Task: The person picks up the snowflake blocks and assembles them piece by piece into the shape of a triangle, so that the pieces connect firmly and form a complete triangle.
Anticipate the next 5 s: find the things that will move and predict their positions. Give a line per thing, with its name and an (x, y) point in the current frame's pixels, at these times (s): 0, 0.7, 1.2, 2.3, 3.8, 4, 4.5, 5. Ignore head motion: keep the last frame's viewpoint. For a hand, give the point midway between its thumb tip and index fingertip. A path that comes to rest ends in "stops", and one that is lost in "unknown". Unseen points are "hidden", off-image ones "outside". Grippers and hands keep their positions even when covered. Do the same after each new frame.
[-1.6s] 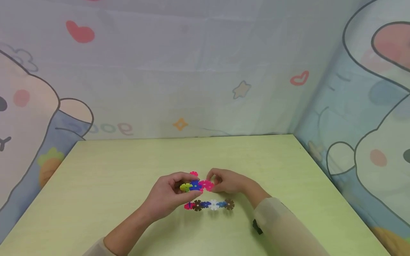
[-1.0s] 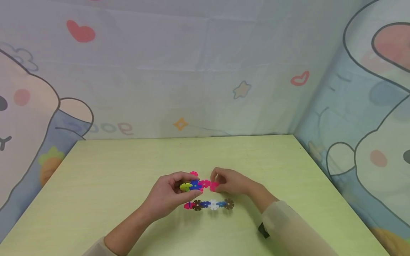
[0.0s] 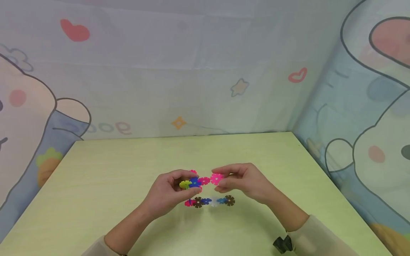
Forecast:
multicolored snowflake block assembly: (202, 195) (204, 194) (202, 195) (194, 193) (194, 194) (194, 193) (196, 192) (198, 193)
pink snowflake block: (217, 178) (213, 179) (209, 180) (202, 180) (203, 181) (203, 181) (203, 179) (205, 178)
pink snowflake block: (199, 188) (199, 188) (199, 188) (199, 188) hidden hidden (216, 175) (215, 175)
left hand: (199, 182) (201, 179) (200, 179) (192, 176) (192, 177) (192, 177) (193, 176) (197, 176)
right hand: (214, 174) (212, 174) (207, 176) (202, 174) (203, 181) (206, 176) (216, 172) (213, 173)

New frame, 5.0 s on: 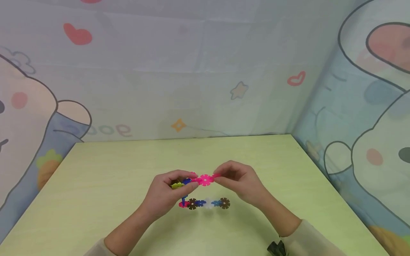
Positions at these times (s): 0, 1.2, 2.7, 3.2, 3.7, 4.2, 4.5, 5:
pink snowflake block: (205, 180) (203, 179) (197, 177) (197, 176) (197, 178) (199, 179) stops
pink snowflake block: (215, 176) (212, 175) (206, 175) (206, 174) (206, 176) (208, 177) stops
green snowflake block: hidden hidden hidden (193, 188) (198, 190) (208, 184) (221, 174) (222, 176)
right hand: (213, 174) (209, 172) (200, 181) (199, 184) (201, 183) (206, 178) (218, 170) (221, 172)

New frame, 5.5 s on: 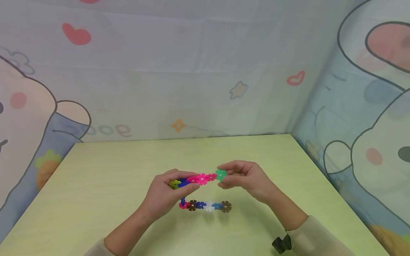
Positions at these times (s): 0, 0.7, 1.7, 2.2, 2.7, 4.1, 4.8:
multicolored snowflake block assembly: (199, 195) (199, 194) (193, 179) (197, 172) (200, 171) (202, 178) (201, 180)
pink snowflake block: (202, 179) (202, 179) (188, 160) (186, 153) (190, 158) (188, 167) hidden
pink snowflake block: (211, 177) (211, 177) (197, 156) (193, 146) (196, 151) (190, 162) (190, 165)
green snowflake block: (220, 175) (219, 175) (206, 152) (202, 141) (204, 145) (193, 153) (194, 157)
left hand: (197, 178) (198, 177) (185, 161) (184, 154) (189, 162) (199, 166) (200, 166)
right hand: (219, 171) (217, 172) (226, 162) (206, 185) (211, 181) (215, 183) (214, 184)

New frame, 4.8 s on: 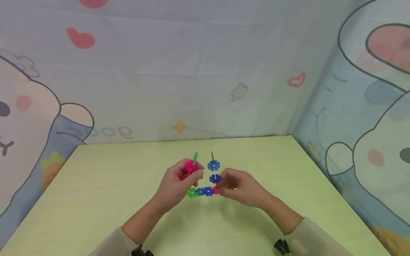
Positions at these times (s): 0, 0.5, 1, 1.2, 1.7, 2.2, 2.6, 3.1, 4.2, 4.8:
multicolored snowflake block assembly: (202, 181) (202, 181) (199, 183) (196, 184) (188, 184) (187, 185) (187, 187) (190, 189) (203, 190) (202, 191)
pink snowflake block: (192, 166) (191, 167) (187, 171) (185, 172) (176, 173) (176, 174) (176, 175) (179, 176) (193, 176) (194, 176)
green snowflake block: (195, 158) (195, 160) (191, 166) (189, 166) (180, 167) (179, 168) (179, 170) (182, 171) (198, 172) (197, 172)
pink snowflake block: hidden hidden hidden hidden hidden hidden (200, 183) (210, 178) (204, 163) (200, 165)
left hand: (202, 167) (205, 168) (205, 171) (200, 174) (194, 174) (194, 175) (194, 176) (197, 177) (211, 176) (212, 176)
right hand: (215, 185) (216, 185) (215, 187) (217, 183) (204, 172) (199, 180) (199, 179) (207, 174) (205, 159) (201, 162)

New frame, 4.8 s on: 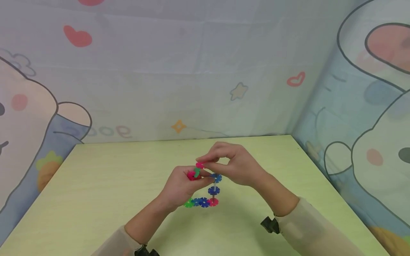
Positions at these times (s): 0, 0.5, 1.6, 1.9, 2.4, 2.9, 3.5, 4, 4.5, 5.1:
multicolored snowflake block assembly: (201, 191) (202, 193) (198, 186) (197, 184) (201, 182) (202, 181) stops
pink snowflake block: (193, 176) (194, 176) (189, 172) (186, 170) (189, 168) (194, 169) (197, 169) (198, 166) stops
green snowflake block: (197, 172) (196, 174) (192, 168) (188, 166) (192, 163) (196, 162) (198, 161) (200, 160) (199, 162) (202, 159)
pink snowflake block: (200, 165) (198, 168) (195, 161) (191, 158) (196, 155) (201, 154) (202, 154) (205, 151) stops
left hand: (211, 176) (212, 175) (205, 174) (203, 172) (206, 162) (201, 151) (203, 151) (201, 150) (201, 150) (195, 150)
right hand: (201, 162) (199, 165) (200, 154) (212, 164) (212, 169) (209, 170) (208, 168) (209, 167) stops

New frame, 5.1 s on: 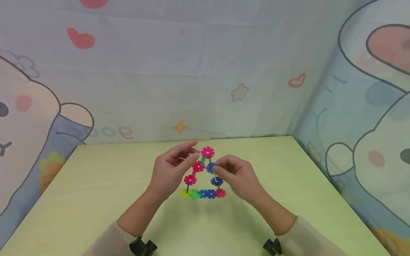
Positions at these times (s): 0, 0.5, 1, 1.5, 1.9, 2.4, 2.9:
multicolored snowflake block assembly: (204, 180) (208, 176) (206, 175) (207, 174) (207, 179) (206, 182) (206, 188)
pink snowflake block: (194, 174) (199, 170) (196, 167) (197, 166) (198, 171) (198, 174) (198, 181)
pink snowflake block: (199, 166) (203, 163) (200, 159) (199, 159) (201, 164) (200, 168) (201, 175)
green snowflake block: (203, 160) (208, 155) (205, 152) (203, 151) (204, 157) (203, 162) (203, 170)
pink snowflake block: (208, 152) (212, 147) (208, 144) (205, 143) (207, 151) (206, 157) (205, 165)
left hand: (196, 150) (193, 174) (191, 171) (191, 171) (193, 174) (193, 177) (193, 183)
right hand: (212, 166) (216, 162) (218, 162) (221, 171) (219, 176) (217, 177) (217, 182)

